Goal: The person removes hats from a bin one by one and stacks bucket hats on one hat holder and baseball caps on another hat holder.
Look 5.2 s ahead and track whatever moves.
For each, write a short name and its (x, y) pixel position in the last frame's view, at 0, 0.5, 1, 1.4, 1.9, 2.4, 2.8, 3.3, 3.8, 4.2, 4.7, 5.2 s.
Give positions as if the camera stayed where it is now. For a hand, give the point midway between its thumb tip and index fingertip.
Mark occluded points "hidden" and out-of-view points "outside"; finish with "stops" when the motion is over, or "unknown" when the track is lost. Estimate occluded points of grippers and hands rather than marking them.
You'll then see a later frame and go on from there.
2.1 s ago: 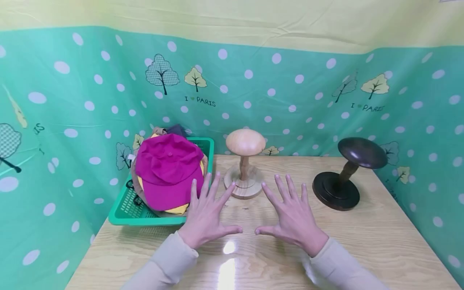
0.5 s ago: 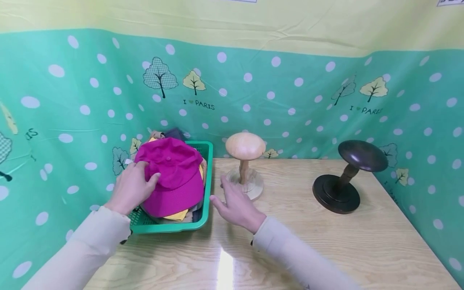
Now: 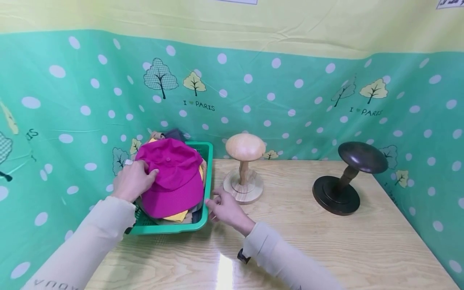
magenta baseball cap: (170, 176) (170, 176) (170, 176) (170, 176) (170, 173) (172, 171) (177, 174) (183, 186) (188, 198) (192, 198) (196, 188) (222, 160)
left hand: (146, 175) (147, 172) (144, 169) (144, 165) (148, 160) (149, 157) (152, 159) (152, 169) (152, 178) (153, 193) (163, 186) (188, 156)
right hand: (204, 197) (203, 201) (203, 201) (202, 202) (203, 204) (205, 201) (209, 194) (210, 197) (213, 198) (218, 197) (225, 186) (251, 160)

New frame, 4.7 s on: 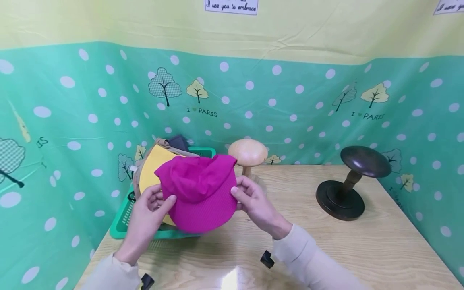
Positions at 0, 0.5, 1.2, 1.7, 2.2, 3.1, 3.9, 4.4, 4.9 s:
magenta baseball cap: (199, 192) (224, 164) (243, 152) (247, 153) (247, 160) (248, 172) stops
left hand: (167, 191) (191, 161) (217, 152) (221, 164) (222, 170) (228, 186) (227, 197) (225, 200) (224, 203)
right hand: (227, 189) (253, 164) (268, 159) (269, 169) (271, 175) (270, 189) (268, 194) stops

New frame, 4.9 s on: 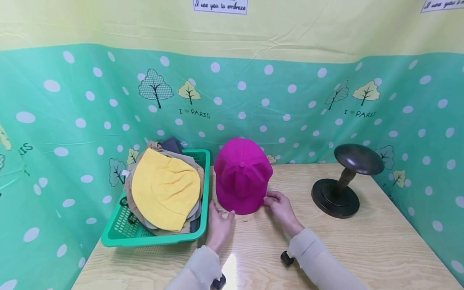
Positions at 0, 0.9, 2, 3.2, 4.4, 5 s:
left hand: (219, 206) (231, 219) (199, 207) (154, 187) (132, 190) (130, 193)
right hand: (263, 197) (259, 206) (238, 208) (218, 211) (201, 222) (199, 224)

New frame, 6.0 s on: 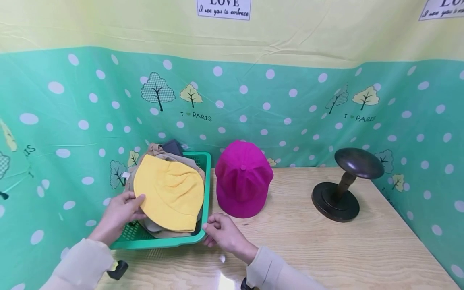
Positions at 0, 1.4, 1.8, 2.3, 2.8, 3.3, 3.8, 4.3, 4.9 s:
yellow bucket hat: (169, 193) (182, 199) (190, 197) (196, 197) (199, 197) (196, 194) (192, 193) (192, 191) (190, 180)
left hand: (139, 198) (167, 179) (190, 180) (199, 181) (196, 182) (175, 180) (167, 178) (160, 181) (139, 172)
right hand: (200, 228) (200, 206) (194, 183) (201, 177) (207, 180) (214, 182) (217, 184) (219, 189) (235, 185)

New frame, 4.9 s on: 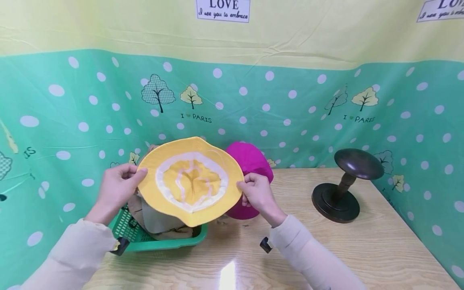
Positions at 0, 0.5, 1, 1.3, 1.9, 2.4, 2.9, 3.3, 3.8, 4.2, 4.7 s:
yellow bucket hat: (191, 181) (190, 184) (184, 177) (177, 170) (175, 162) (179, 189) (179, 195) (179, 196) (183, 188) (196, 181) (215, 179)
left hand: (140, 173) (137, 175) (131, 169) (127, 168) (118, 172) (134, 182) (137, 188) (138, 191) (140, 185) (153, 177) (171, 174)
right hand: (235, 186) (234, 187) (230, 184) (222, 183) (221, 182) (219, 185) (216, 190) (216, 188) (221, 178) (235, 172) (256, 173)

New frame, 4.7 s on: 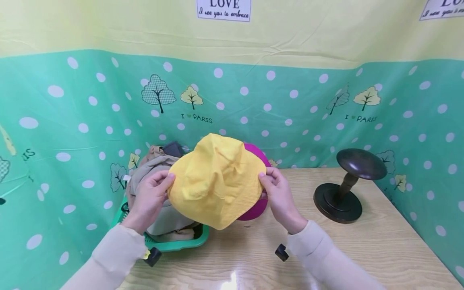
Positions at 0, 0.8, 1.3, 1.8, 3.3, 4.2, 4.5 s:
yellow bucket hat: (217, 180) (257, 179) (290, 175) (324, 166) (355, 176) (351, 184) (350, 184)
left hand: (172, 175) (215, 170) (248, 167) (279, 155) (319, 175) (311, 186) (308, 189)
right hand: (257, 174) (296, 174) (328, 171) (365, 163) (387, 184) unknown

